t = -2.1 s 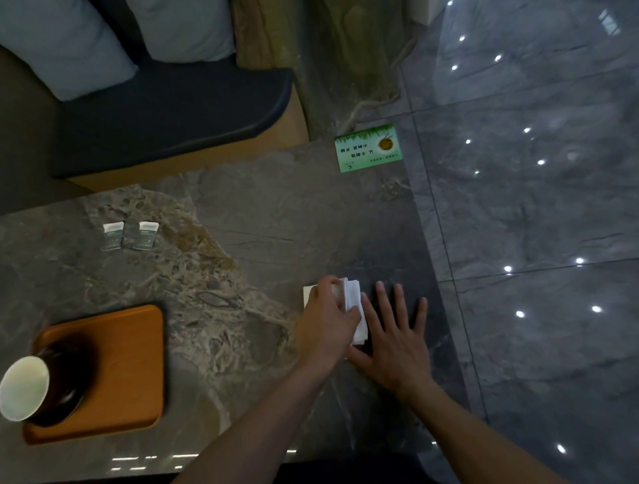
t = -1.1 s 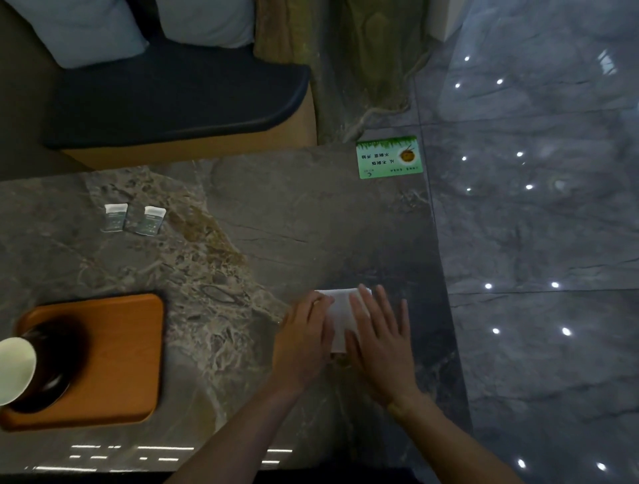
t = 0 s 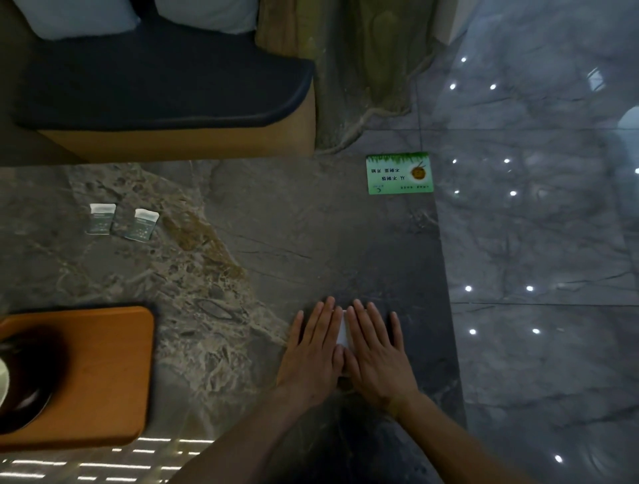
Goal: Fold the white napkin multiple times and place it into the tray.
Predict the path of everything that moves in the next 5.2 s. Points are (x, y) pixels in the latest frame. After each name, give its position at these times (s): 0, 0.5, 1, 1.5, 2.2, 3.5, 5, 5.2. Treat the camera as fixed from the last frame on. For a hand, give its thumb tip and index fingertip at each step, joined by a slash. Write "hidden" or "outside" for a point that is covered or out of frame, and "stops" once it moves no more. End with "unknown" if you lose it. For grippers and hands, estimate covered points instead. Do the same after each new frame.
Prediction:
white napkin: (342, 333) (349, 353) (382, 384) (402, 420) outside (79, 401) (114, 400) (114, 401)
left hand: (340, 345)/(332, 309) (334, 360)/(312, 340) (364, 376)/(356, 364) (344, 380)/(360, 368) outside (20, 410)/(43, 388) (86, 429)/(79, 384) (75, 434)/(83, 400)
right hand: (341, 349)/(351, 309) (355, 353)/(355, 309) (396, 399)/(392, 354) (449, 391)/(423, 382) (180, 427)/(180, 455) (81, 406)/(93, 376) (126, 424)/(140, 377) (129, 426)/(143, 376)

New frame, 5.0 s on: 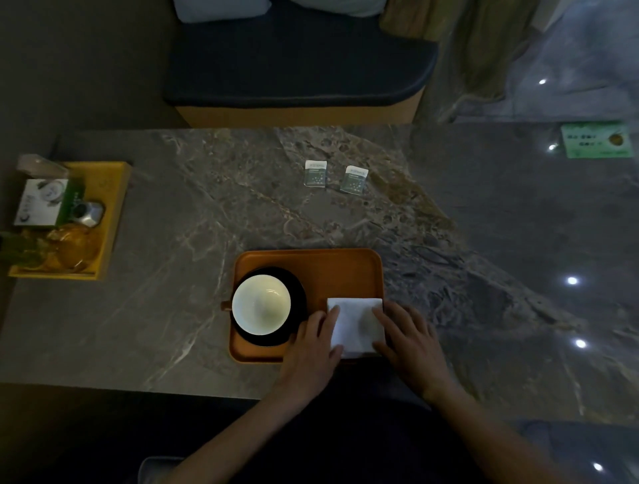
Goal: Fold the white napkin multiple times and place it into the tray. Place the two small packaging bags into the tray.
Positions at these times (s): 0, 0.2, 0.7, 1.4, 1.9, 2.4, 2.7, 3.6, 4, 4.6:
small clear packet with white top: (316, 174) (316, 174) (316, 174) (316, 174) (316, 174) (316, 174) (316, 174) (311, 190) (313, 227) (329, 271)
small clear packet with white top: (353, 180) (353, 180) (353, 180) (353, 180) (353, 180) (353, 180) (351, 181) (364, 198) (373, 231) (363, 278)
left hand: (342, 346)/(332, 309) (339, 348)/(333, 323) (338, 354)/(333, 329) (331, 272)/(331, 261) (299, 180)/(296, 173) (307, 176)/(308, 162) (315, 180)/(312, 163) (311, 194)/(307, 187) (313, 230)/(310, 225) (327, 267)/(328, 265)
right hand: (376, 345)/(379, 308) (376, 348)/(378, 308) (374, 351)/(377, 309) (381, 274)/(379, 261) (375, 192)/(376, 186) (359, 179)/(364, 164) (351, 186)/(357, 163) (368, 201)/(368, 195) (377, 236)/(379, 236) (360, 273)/(365, 267)

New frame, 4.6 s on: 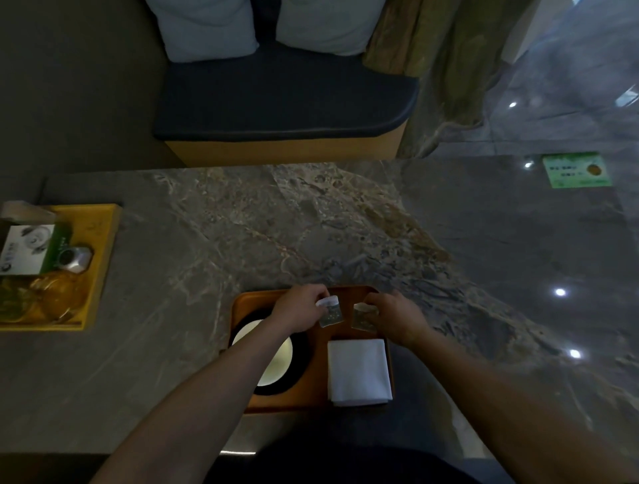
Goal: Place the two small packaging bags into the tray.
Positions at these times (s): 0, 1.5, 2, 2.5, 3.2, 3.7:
left hand: (327, 306)/(328, 304) (334, 314)/(338, 290) stops
right hand: (361, 311)/(365, 304) (363, 330)/(361, 298) (361, 323)/(360, 293) (362, 325)/(361, 295) (364, 326)/(362, 297) (362, 320)/(362, 294)

